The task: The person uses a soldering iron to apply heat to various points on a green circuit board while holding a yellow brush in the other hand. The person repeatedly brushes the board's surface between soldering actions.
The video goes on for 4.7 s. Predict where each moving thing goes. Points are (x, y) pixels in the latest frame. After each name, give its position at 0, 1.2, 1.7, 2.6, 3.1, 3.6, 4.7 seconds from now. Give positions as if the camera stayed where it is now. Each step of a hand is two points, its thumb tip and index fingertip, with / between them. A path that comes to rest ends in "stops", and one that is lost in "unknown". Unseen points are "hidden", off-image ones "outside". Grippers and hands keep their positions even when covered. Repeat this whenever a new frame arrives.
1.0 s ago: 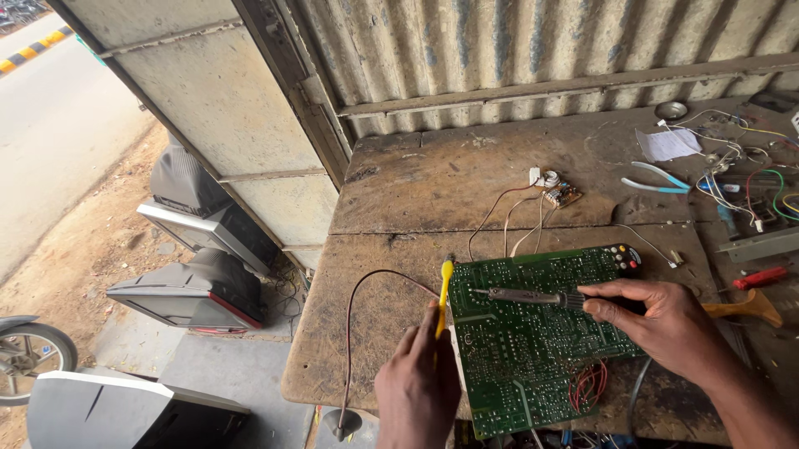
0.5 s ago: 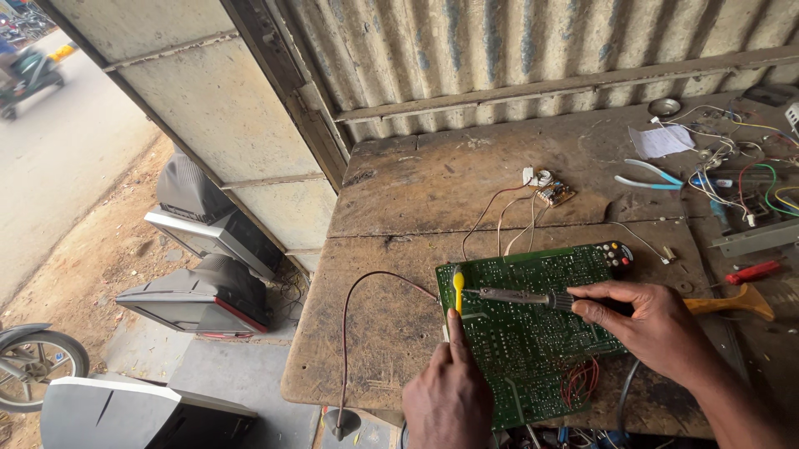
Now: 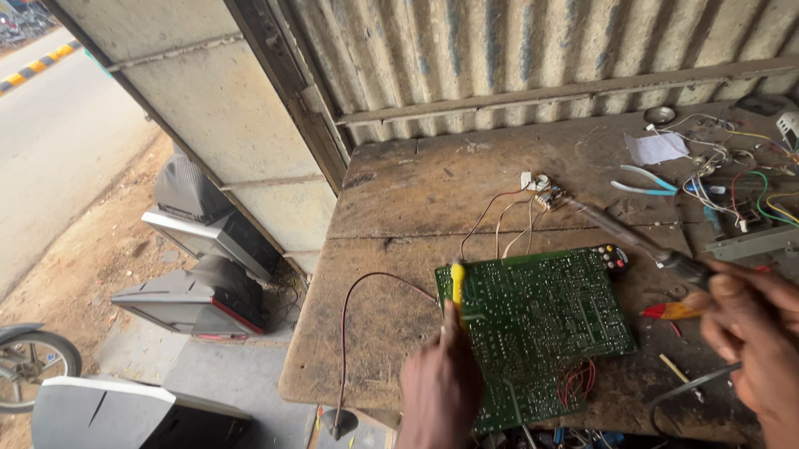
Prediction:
soldering iron: (662, 256) (571, 328) (575, 339) (576, 347) (576, 346) (567, 328) (551, 288)
yellow brush: (457, 293) (406, 242) (412, 251) (413, 255) (411, 255) (408, 258) (406, 260)
left hand: (478, 357)/(473, 326) (420, 263)/(424, 255) (431, 277)/(436, 267) (433, 282)/(436, 273) (432, 284)/(436, 274) (429, 287)/(434, 275) (426, 291)/(432, 279)
right hand: (710, 285)/(694, 264) (623, 347)/(613, 325) (629, 368)/(615, 339) (628, 378)/(613, 350) (627, 377)/(614, 352) (609, 345)/(605, 322) (587, 286)/(578, 270)

